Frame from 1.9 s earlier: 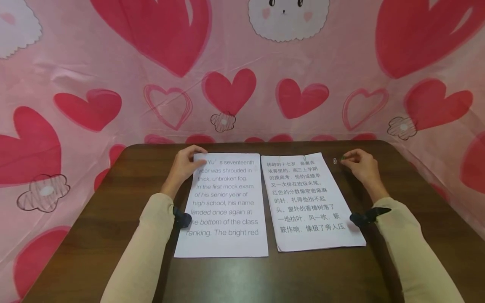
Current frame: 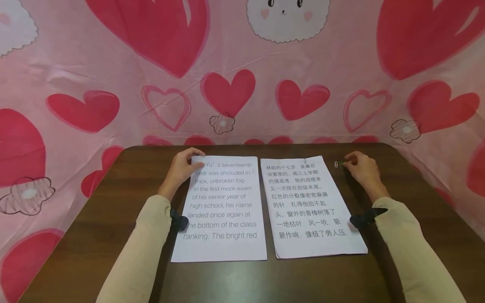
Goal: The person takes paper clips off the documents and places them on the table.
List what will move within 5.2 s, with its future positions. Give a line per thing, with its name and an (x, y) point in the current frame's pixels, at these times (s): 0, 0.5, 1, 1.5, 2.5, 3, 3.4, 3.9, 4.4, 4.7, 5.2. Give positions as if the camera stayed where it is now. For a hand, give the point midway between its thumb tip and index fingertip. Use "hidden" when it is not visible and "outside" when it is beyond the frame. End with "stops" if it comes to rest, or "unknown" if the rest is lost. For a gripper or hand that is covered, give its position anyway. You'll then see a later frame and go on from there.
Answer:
left hand: (202, 159) (204, 158) (201, 160) (206, 157) (245, 156) (255, 157) (263, 158) (269, 162) stops
right hand: (349, 161) (349, 158) (344, 157) (343, 156) (333, 155) (329, 155) (324, 154) (316, 155) (310, 160) stops

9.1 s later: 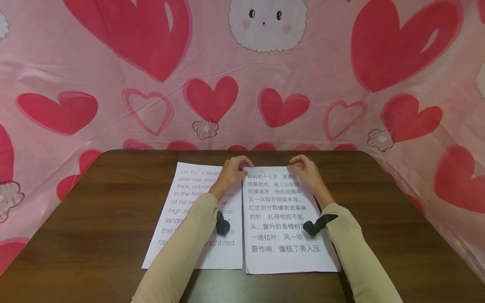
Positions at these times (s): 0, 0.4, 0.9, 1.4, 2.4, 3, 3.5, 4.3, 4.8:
green paper clip: (290, 164) (291, 164) (295, 163) (302, 162) (320, 164) (329, 168) (329, 170) (326, 171) hidden
right hand: (291, 164) (292, 164) (296, 161) (303, 159) (323, 161) (332, 165) (333, 169) (331, 167) (314, 162)

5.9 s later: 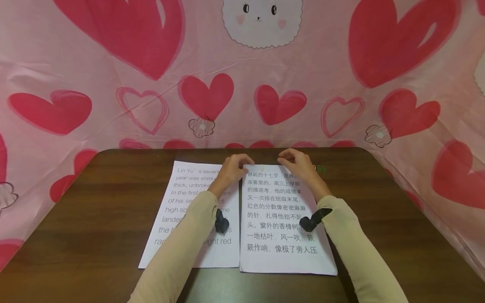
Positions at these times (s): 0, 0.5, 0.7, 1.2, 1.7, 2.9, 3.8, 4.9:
yellow paper clip: (261, 167) (261, 167) (261, 167) (260, 167) (260, 167) (260, 164) (264, 161) (275, 157)
right hand: (280, 158) (267, 160) (263, 162) (259, 167) (259, 168) (260, 166) (262, 162) (274, 157)

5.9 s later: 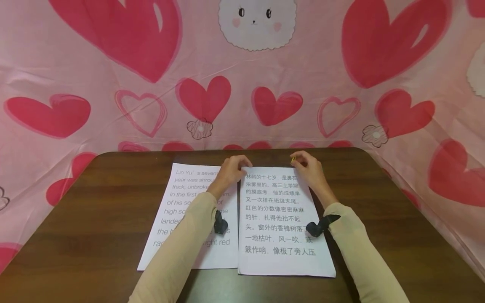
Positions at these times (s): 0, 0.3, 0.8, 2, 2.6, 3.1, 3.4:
yellow paper clip: (293, 160) (301, 160) (311, 162) (329, 166) stops
right hand: (293, 159) (301, 159) (311, 159) (331, 165) stops

